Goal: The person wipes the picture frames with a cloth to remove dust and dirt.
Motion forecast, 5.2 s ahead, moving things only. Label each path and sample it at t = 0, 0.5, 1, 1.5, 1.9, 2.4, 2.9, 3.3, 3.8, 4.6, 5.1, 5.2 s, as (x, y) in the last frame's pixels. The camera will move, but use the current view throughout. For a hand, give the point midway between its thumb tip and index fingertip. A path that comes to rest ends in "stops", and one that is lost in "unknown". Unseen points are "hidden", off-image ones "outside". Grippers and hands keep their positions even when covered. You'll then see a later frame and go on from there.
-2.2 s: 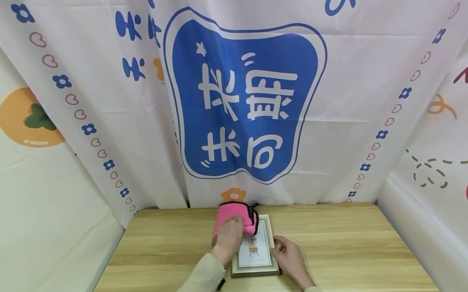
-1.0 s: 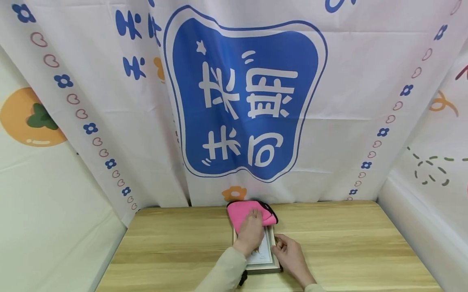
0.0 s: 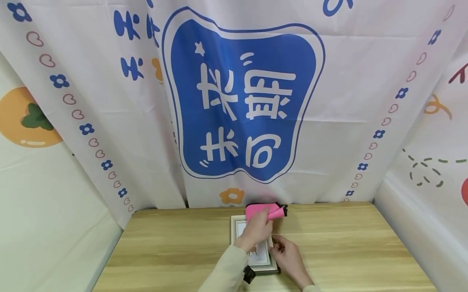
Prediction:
pink cloth with black trim: (264, 212) (241, 201) (220, 205) (226, 224) (230, 225) (238, 225) (247, 225) (251, 224) (257, 216) (225, 218) (232, 235) (233, 235)
left hand: (266, 216) (229, 201) (209, 209) (232, 228) (242, 236) (246, 231) (255, 230) (261, 228) (259, 218) (220, 221) (238, 244) (240, 244)

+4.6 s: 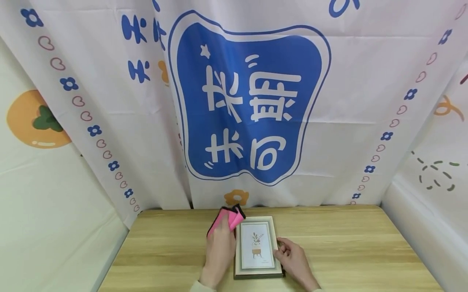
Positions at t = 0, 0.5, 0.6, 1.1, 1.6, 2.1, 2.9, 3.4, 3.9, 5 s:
pink cloth with black trim: (230, 219) (236, 236) (237, 237) (242, 237) (249, 237) (258, 235) (257, 223) (233, 217) (240, 241) (249, 244)
left hand: (224, 222) (242, 245) (244, 246) (249, 246) (258, 244) (265, 239) (247, 224) (227, 222) (245, 253) (254, 255)

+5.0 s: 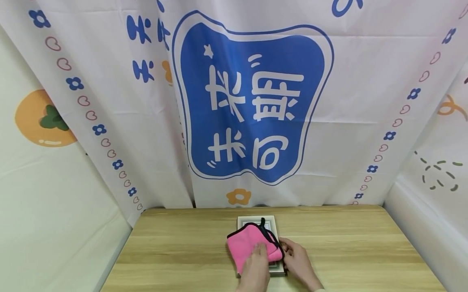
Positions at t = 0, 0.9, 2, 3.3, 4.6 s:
pink cloth with black trim: (251, 243) (261, 240) (272, 238) (229, 210) (238, 227)
left hand: (256, 253) (266, 247) (270, 241) (223, 212) (250, 237)

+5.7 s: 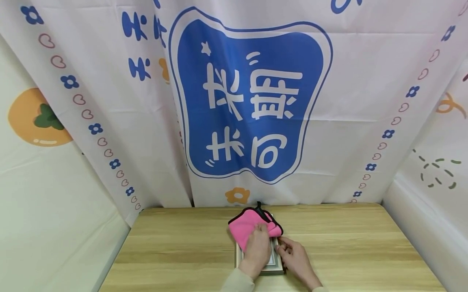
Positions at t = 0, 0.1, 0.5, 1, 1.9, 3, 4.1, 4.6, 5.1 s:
pink cloth with black trim: (252, 225) (253, 225) (259, 224) (267, 223) (231, 210) (241, 236) (254, 233) (257, 232) (259, 231)
left hand: (259, 232) (260, 233) (266, 229) (270, 227) (223, 212) (249, 245) (263, 238) (266, 237) (267, 235)

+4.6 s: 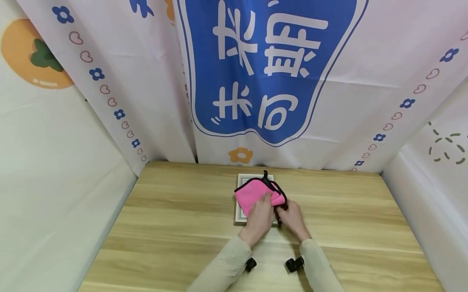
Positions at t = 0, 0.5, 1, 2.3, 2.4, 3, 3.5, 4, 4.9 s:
pink cloth with black trim: (257, 195) (259, 193) (261, 189) (227, 189) (230, 196) (237, 204) (241, 204) (244, 204) (257, 203)
left hand: (265, 199) (266, 198) (264, 195) (225, 190) (230, 196) (242, 212) (245, 213) (248, 213) (262, 208)

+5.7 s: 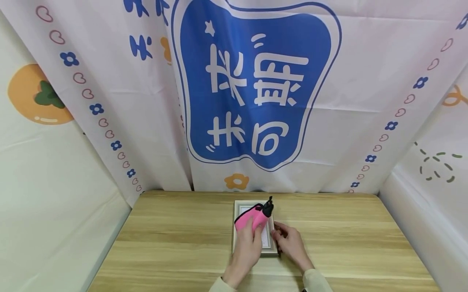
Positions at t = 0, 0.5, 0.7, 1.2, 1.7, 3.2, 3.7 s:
pink cloth with black trim: (254, 217) (237, 211) (228, 214) (228, 236) (231, 243) (245, 244) (250, 244)
left hand: (255, 224) (230, 216) (221, 220) (225, 242) (236, 256) (251, 257) (257, 257)

